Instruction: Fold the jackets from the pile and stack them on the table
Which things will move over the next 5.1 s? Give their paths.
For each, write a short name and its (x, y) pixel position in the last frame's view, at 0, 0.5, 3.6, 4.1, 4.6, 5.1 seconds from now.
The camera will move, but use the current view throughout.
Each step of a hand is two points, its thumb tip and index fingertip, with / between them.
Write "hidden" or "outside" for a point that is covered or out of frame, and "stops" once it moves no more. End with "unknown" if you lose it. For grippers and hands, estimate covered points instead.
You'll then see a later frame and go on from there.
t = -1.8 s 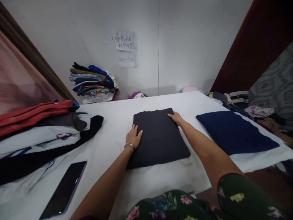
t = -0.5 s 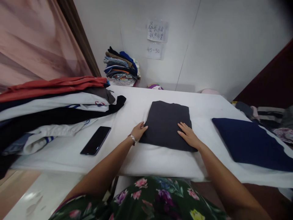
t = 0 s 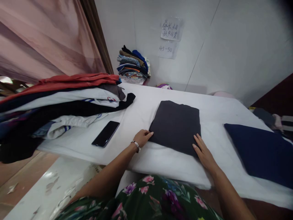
dark gray folded sweatshirt: (176, 126) (176, 126) (156, 131) (170, 132) stops
left hand: (153, 133)/(150, 136) (150, 135)/(145, 139) (143, 121)/(140, 121) (154, 120)/(149, 118) (147, 106)/(147, 105) (153, 106)/(151, 109)

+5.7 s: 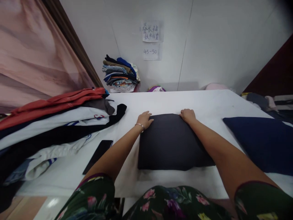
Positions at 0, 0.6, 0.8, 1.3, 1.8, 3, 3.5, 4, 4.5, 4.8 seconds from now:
left hand: (151, 120)/(150, 116) (154, 121)/(152, 119) (150, 125)/(150, 121) (150, 166)/(153, 153) (149, 163)/(153, 151) (139, 163)/(149, 148) (154, 148)/(153, 136) (152, 142)/(147, 132) (147, 140)/(147, 138) (146, 140)/(150, 143)
right hand: (180, 114)/(181, 114) (180, 130)/(177, 125) (197, 136)/(193, 130) (206, 164)/(199, 154) (208, 159)/(197, 152) (195, 158)/(181, 146) (177, 146)/(175, 132) (191, 137)/(192, 128) (206, 147)/(212, 140) (208, 154)/(202, 152)

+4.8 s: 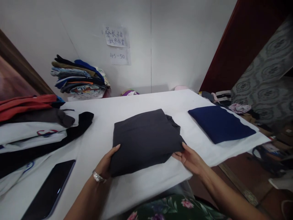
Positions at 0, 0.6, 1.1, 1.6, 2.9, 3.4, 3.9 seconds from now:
dark gray folded sweatshirt: (144, 141) (143, 141) (142, 141) (146, 131) (201, 89) (202, 88) (163, 100)
left hand: (122, 147)/(127, 149) (125, 151)/(127, 149) (124, 147)/(127, 147) (128, 139)/(127, 135) (191, 103)/(188, 105) (193, 104)/(186, 103) unknown
right hand: (181, 142)/(176, 142) (171, 138)/(165, 138) (165, 138)/(163, 136) (169, 125)/(167, 126) unknown

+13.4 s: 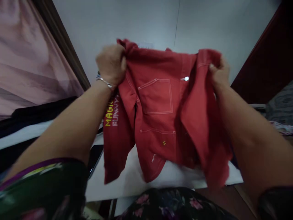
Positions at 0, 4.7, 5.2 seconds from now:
red button-up jacket: (169, 110) (163, 143) (164, 140)
left hand: (125, 60)/(123, 55) (132, 118)/(130, 121) (130, 121)/(127, 124)

